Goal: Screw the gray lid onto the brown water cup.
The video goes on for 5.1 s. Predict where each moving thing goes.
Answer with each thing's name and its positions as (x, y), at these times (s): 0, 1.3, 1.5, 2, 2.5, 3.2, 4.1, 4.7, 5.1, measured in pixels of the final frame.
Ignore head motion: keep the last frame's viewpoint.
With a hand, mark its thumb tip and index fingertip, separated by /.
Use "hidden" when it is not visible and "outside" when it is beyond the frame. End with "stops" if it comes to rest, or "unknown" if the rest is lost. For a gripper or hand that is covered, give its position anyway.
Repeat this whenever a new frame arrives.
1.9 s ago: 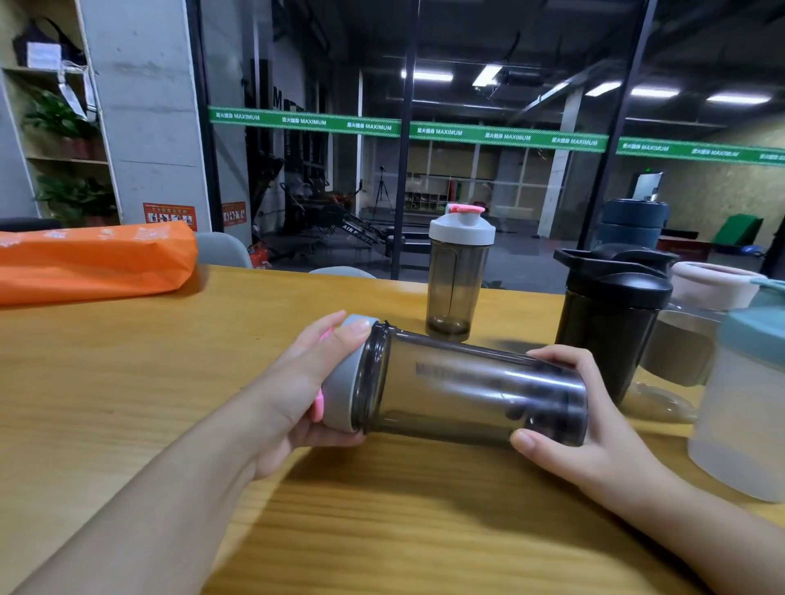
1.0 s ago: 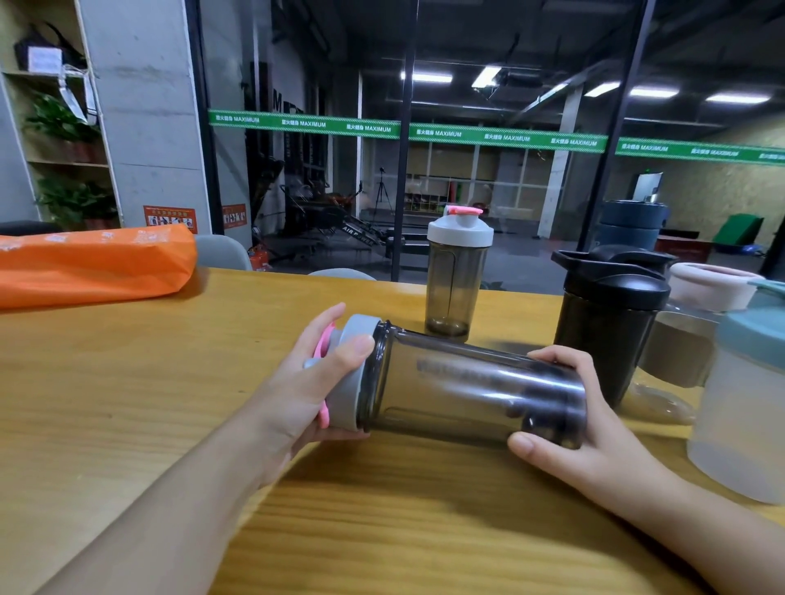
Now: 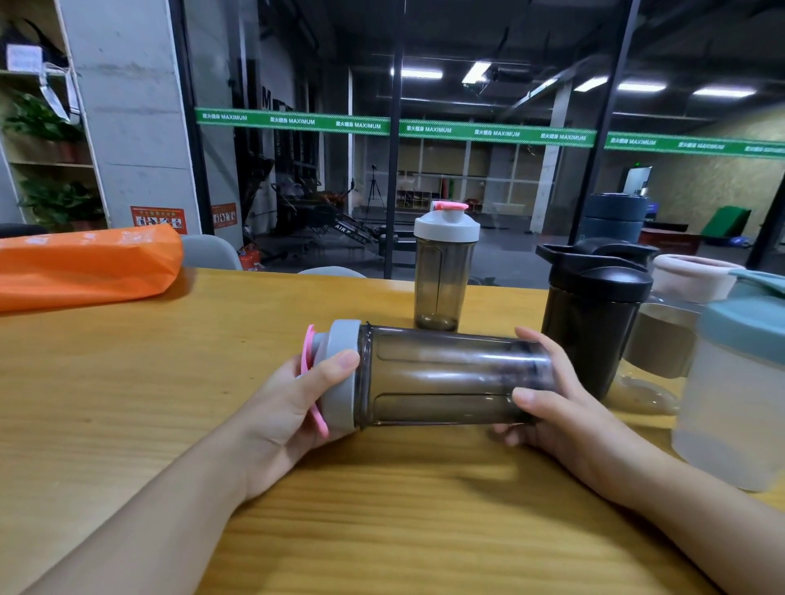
left hand: (362, 369)/(371, 346) (355, 371)/(361, 349) (342, 355)/(352, 351) (341, 355)/(354, 357) (349, 360)/(351, 344) (344, 354)/(350, 345) (347, 366)/(348, 337) (345, 360)/(356, 346) (344, 364)/(351, 340)
right hand: (513, 424)/(498, 328) (496, 378)/(492, 331) (495, 435)/(492, 331) (515, 436)/(483, 356) (506, 369)/(475, 393) (493, 443)/(490, 339) (510, 351)/(475, 402) (482, 432)/(491, 341) (503, 390)/(482, 383)

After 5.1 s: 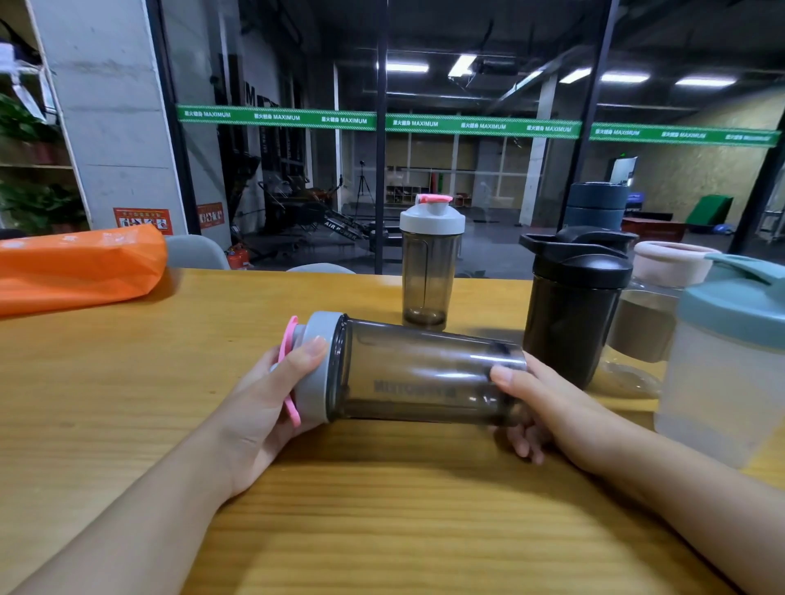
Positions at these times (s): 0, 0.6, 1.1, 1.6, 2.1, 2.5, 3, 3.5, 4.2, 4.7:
brown shaker with gray and pink lid: (404, 373) (399, 366) (403, 371) (403, 370) (405, 375) (408, 378) (410, 374) (431, 342) (455, 348) (543, 334)
left hand: (328, 357)/(337, 334) (324, 352)/(346, 338) (327, 358)/(347, 341) (336, 356)/(334, 329) (328, 356)/(357, 344) (333, 367)/(351, 342) (334, 358)/(349, 337) (335, 316)/(360, 349) (340, 292)/(400, 333) (446, 407)/(433, 350)
right hand: (487, 377)/(469, 372) (471, 423)/(488, 314) (483, 405)/(480, 353) (490, 374)/(472, 371) (468, 453)/(485, 334) (464, 422)/(485, 361) (487, 396)/(474, 357) (505, 347)/(534, 284) (473, 414)/(504, 309) (519, 392)/(546, 333)

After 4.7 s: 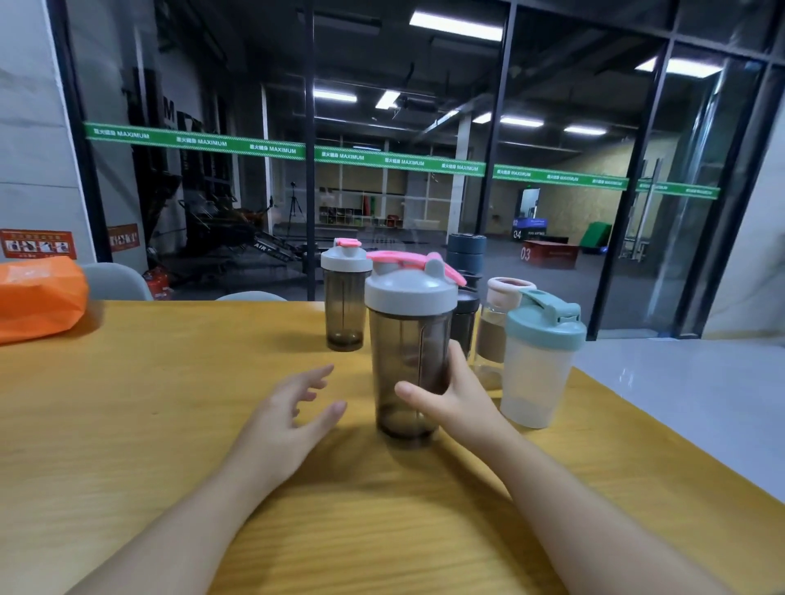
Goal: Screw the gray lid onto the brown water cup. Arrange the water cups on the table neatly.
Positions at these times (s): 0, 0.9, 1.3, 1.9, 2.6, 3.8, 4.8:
brown shaker with gray and pink lid: (411, 348) (423, 354) (421, 359) (436, 363) stops
frosted shaker with teal lid: (538, 359) (538, 359) (538, 359) (532, 361) (536, 387) (326, 372) (317, 366)
left hand: (343, 402)/(337, 364) (436, 413)/(404, 358) (430, 413)/(400, 360) (440, 416)/(412, 349) (503, 440)/(440, 324) (358, 377)/(287, 297) (342, 377)/(270, 276)
right hand: (394, 388)/(415, 347) (419, 389)/(427, 347) (473, 328)/(489, 290) (517, 343)/(553, 295) (542, 369)/(582, 302) (499, 308)/(521, 273) (489, 273)/(529, 247)

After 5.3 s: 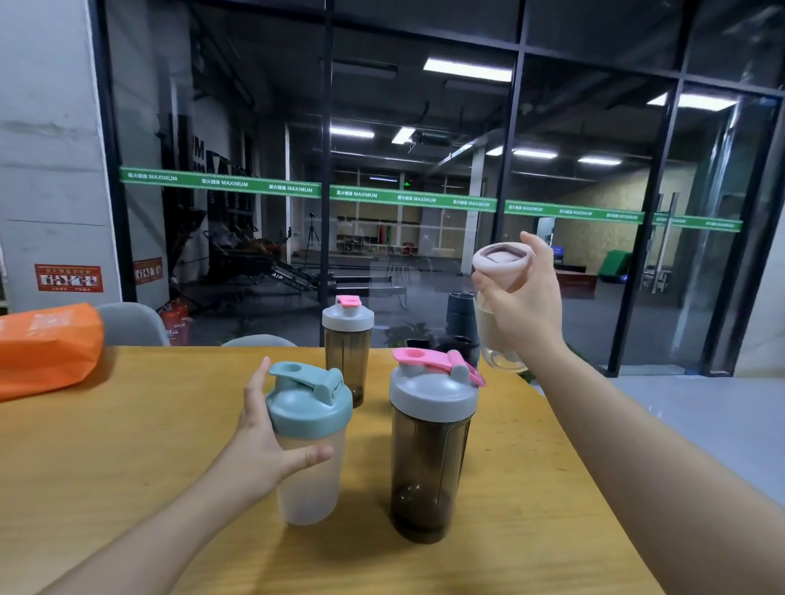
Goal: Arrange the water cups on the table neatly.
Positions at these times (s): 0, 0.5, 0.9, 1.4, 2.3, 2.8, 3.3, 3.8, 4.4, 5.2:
brown shaker with gray and pink lid: (429, 444) (429, 444) (429, 444) (429, 444) (429, 444) (429, 444) (429, 444) (429, 444) (429, 444) (477, 418)
clear bottle with pale pink lid and sleeve: (503, 308) (435, 276) (369, 324) (362, 383) (360, 414) stops
dark blue thermos: (462, 323) (462, 323) (462, 323) (462, 323) (461, 328) (474, 340) (519, 372) (532, 377) stops
left hand: (337, 452)/(268, 348) (319, 333)/(292, 298) (363, 300)/(326, 247) (377, 351)/(370, 334) (380, 378)/(364, 358) (385, 378)/(368, 356) (387, 380)/(379, 355) (400, 362)/(385, 356) (380, 335)/(371, 359) (383, 346)/(378, 358)
right hand: (476, 274)/(521, 232) (420, 227)/(463, 188) (353, 275)/(381, 244) (359, 336)/(351, 304) (445, 306)/(476, 286) (457, 315)/(489, 303) (505, 328)/(537, 311) (521, 334)/(552, 315) (430, 340)/(429, 315) (488, 406)/(470, 339)

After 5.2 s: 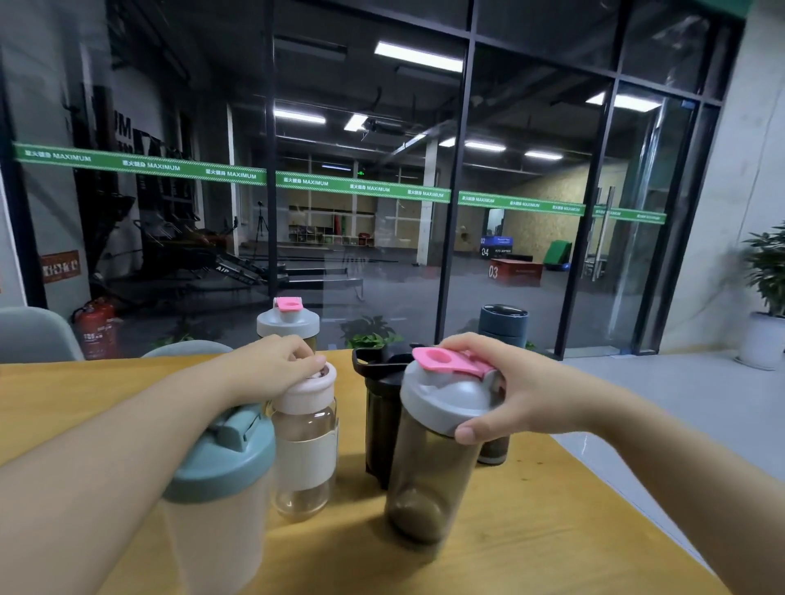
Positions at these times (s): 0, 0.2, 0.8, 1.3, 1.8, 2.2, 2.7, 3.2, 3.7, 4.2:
brown shaker with gray and pink lid: (438, 448) (479, 445) (542, 443) (551, 435) (573, 452) stops
brown shaker with gray and pink lid: (288, 332) (288, 332) (300, 351) (314, 348) (341, 303) (381, 251) (445, 292) (533, 461) (648, 559) (679, 537)
left hand: (327, 360)/(322, 374) (329, 353)/(314, 375) (324, 324)/(297, 303) (302, 312)/(288, 323) (329, 262)/(317, 256) (378, 180)/(360, 163) (439, 175)/(410, 157) (466, 299)/(447, 267) (403, 387)/(396, 326) (433, 393)/(421, 336)
right hand: (450, 436)/(428, 354) (497, 434)/(467, 357) (550, 421)/(521, 359) (577, 421)/(532, 349) (551, 377)/(533, 302) (479, 287)/(494, 221) (406, 294)/(467, 215) (468, 439)/(522, 338) (563, 530)/(636, 438) (613, 511)/(672, 437)

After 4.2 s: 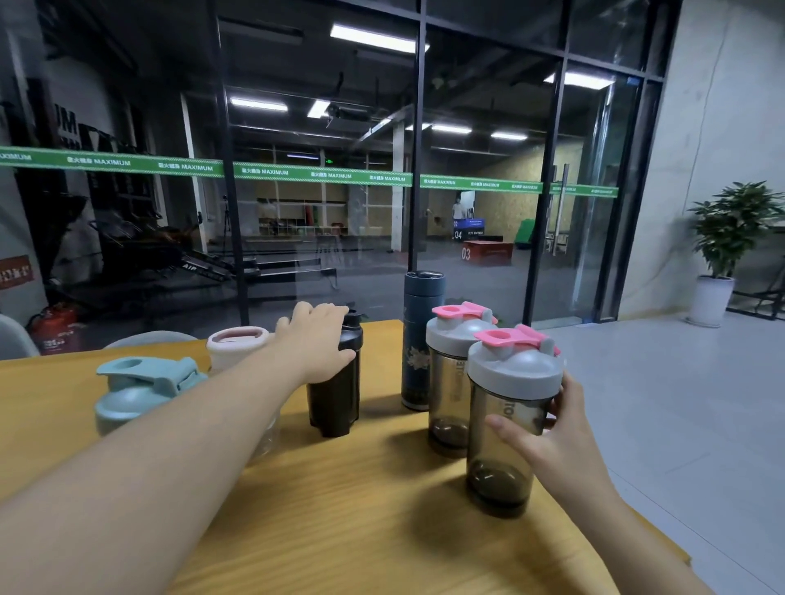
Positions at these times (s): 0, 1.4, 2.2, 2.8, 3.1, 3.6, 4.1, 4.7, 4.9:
clear bottle with pale pink lid and sleeve: (251, 399) (251, 399) (251, 399) (246, 400) (256, 406) (308, 420) (351, 412) stops
left hand: (355, 346)/(346, 300) (351, 346)/(358, 309) (346, 346)/(346, 291) (277, 373)/(256, 330) (279, 353)/(264, 341) (336, 361)/(316, 344) (381, 372)/(350, 317) (352, 366)/(332, 301) (297, 360)/(280, 303)
right hand: (484, 419)/(536, 360) (495, 449)/(530, 388) (495, 451)/(528, 386) (496, 447)/(525, 387) (500, 447)/(525, 387) (498, 448)/(527, 388) (496, 449)/(528, 385) stops

